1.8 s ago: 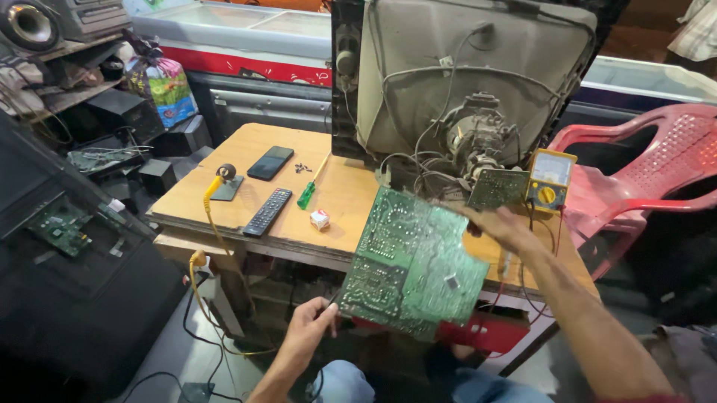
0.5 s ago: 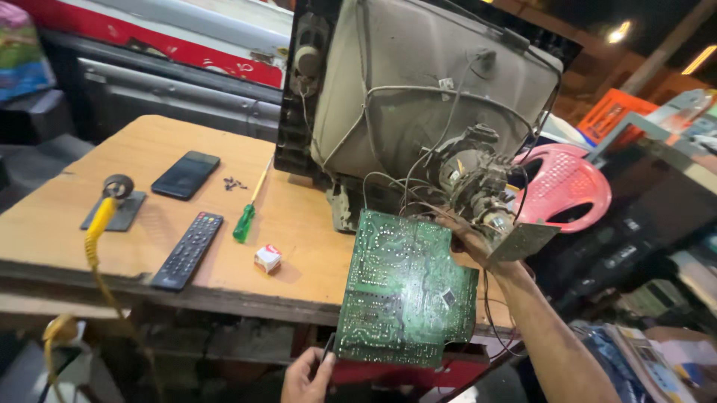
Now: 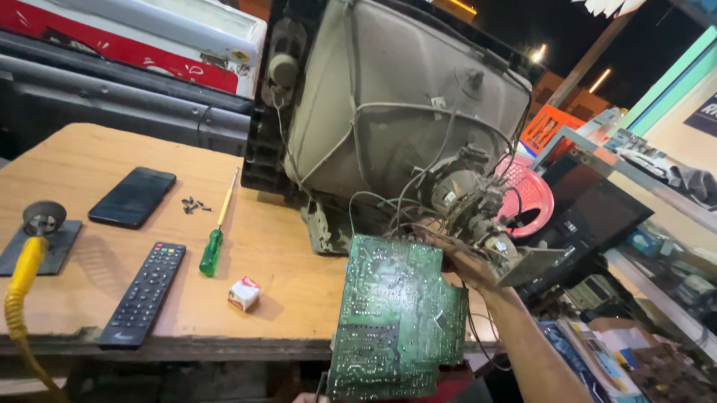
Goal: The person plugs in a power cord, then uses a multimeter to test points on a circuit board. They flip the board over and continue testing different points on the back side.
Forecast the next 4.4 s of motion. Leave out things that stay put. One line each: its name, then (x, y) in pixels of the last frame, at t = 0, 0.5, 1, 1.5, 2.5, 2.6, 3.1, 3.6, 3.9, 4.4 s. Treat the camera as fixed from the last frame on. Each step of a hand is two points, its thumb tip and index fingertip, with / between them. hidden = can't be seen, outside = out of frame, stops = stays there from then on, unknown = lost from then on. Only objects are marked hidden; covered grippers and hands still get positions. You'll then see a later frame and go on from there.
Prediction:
large green circuit board: (394, 317) (391, 319) (381, 317) (368, 313) (367, 296) (364, 296) (351, 299) (372, 295) (380, 296) (382, 294)
red multimeter probe: (427, 299) (427, 299) (427, 299) (427, 299) (427, 299) (427, 299) (427, 299) (427, 299) (427, 299) (439, 316)
left hand: (328, 371)/(329, 384) (322, 372)/(323, 385) (304, 390)/(305, 402) (281, 398)/outside (306, 394)/(308, 399) (302, 395)/(304, 399) outside/(288, 399) (310, 398)/(293, 380) (312, 399)/(293, 381) outside/(306, 396)
right hand: (435, 241)/(420, 230) (433, 250)/(424, 234) (454, 347)/(462, 322) (429, 367)/(439, 322) (428, 331)/(431, 298) (426, 330)/(430, 312) (500, 370)/(499, 360) (458, 354)/(452, 336) (449, 344)/(433, 327) (450, 364)/(442, 345)

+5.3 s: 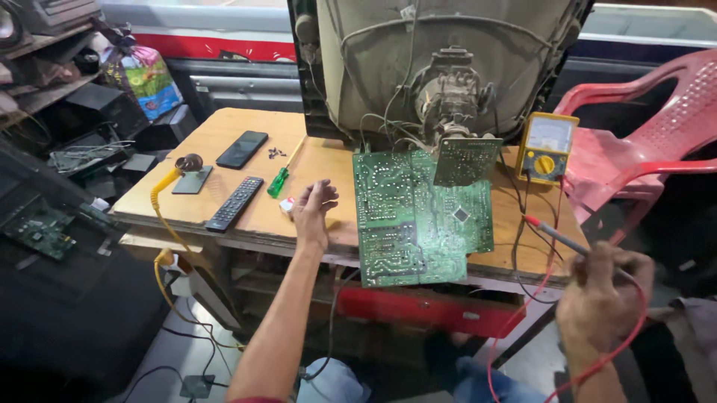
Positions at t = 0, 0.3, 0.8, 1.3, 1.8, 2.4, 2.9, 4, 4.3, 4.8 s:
red multimeter probe: (560, 237) (507, 228) (491, 244) (485, 247) (499, 252) (480, 246) (473, 246) (472, 240) (470, 241) (465, 239)
left hand: (317, 183)/(327, 180) (339, 184)/(348, 182) (349, 191)/(350, 181) (356, 193)/(353, 177) (340, 198)/(340, 174) (341, 199)/(348, 177) (342, 194)/(348, 174) (348, 190)/(341, 166) (361, 225)/(336, 196) (369, 221)/(343, 193)
right hand: (597, 247)/(605, 262) (549, 233)/(536, 223) (487, 244)/(488, 231) (472, 244)/(473, 235) (488, 245)/(485, 240) (471, 241)/(464, 232) (459, 237)/(456, 231) (459, 229)/(456, 225) (457, 231)/(455, 226) (453, 228)/(450, 222)

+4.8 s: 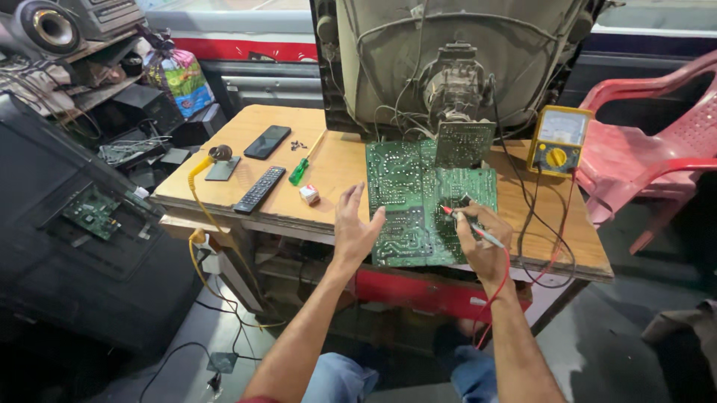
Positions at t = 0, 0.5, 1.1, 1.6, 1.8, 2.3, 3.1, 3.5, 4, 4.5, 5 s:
red multimeter probe: (473, 226) (474, 227) (472, 228) (471, 228) (471, 229) (470, 228) (471, 229) (586, 258) (575, 177) (574, 167) (573, 155)
left hand: (382, 209)/(358, 183) (384, 209)/(364, 183) (386, 209)/(365, 184) (386, 209)/(366, 184) (386, 209)/(365, 186) (387, 210)/(366, 186) (386, 208)/(365, 186) (384, 208)/(367, 188) (346, 195)/(349, 188) stops
right hand: (462, 216)/(459, 211) (462, 216)/(460, 212) (459, 219)/(458, 215) (458, 219)/(458, 216) (458, 219)/(457, 215) (457, 220)/(459, 216) (456, 219)/(457, 215) (584, 218)/(568, 207) (568, 171)/(570, 169) (568, 166)/(568, 156) (563, 170)/(562, 157)

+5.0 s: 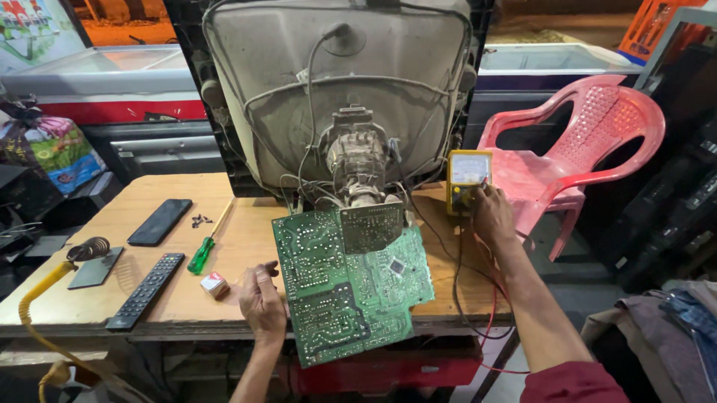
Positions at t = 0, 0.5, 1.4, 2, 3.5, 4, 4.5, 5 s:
red multimeter probe: (482, 190) (478, 187) (494, 187) (523, 199) (418, 289) (414, 290) stops
yellow analog multimeter: (468, 182) (468, 183) (468, 182) (461, 199) stops
right hand: (476, 205)/(473, 193) (475, 204)/(470, 192) (475, 198)/(483, 182) (519, 184)/(521, 165) (396, 281)/(396, 280) (391, 283)/(393, 281) stops

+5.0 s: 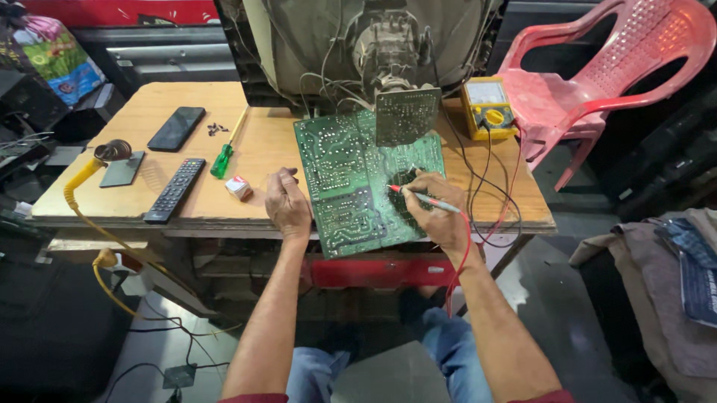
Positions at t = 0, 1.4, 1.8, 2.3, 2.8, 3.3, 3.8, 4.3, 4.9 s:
left hand: (283, 171)/(293, 171) (300, 169)/(298, 170) stops

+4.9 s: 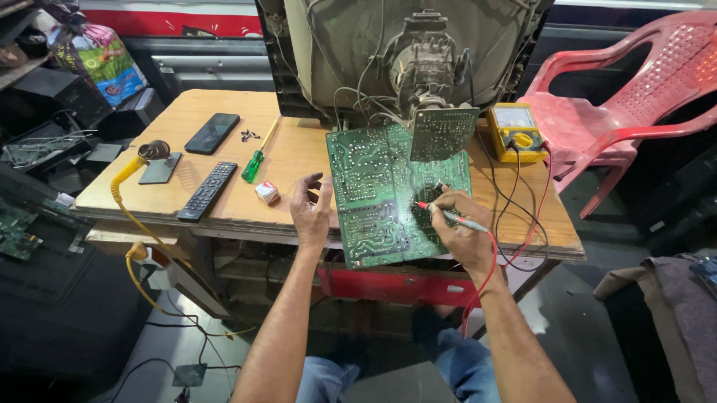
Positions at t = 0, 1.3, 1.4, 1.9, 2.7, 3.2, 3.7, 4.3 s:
red multimeter probe: (454, 217) (450, 216) (450, 216) (450, 215) (451, 218) (453, 218) (462, 216) (431, 248)
right hand: (433, 208)/(435, 207) (431, 207)/(435, 206) (431, 206)/(434, 205) (430, 204)/(436, 205) (431, 208)/(435, 206) (432, 208)/(435, 206) (440, 206)/(441, 204) (411, 235)/(415, 231)

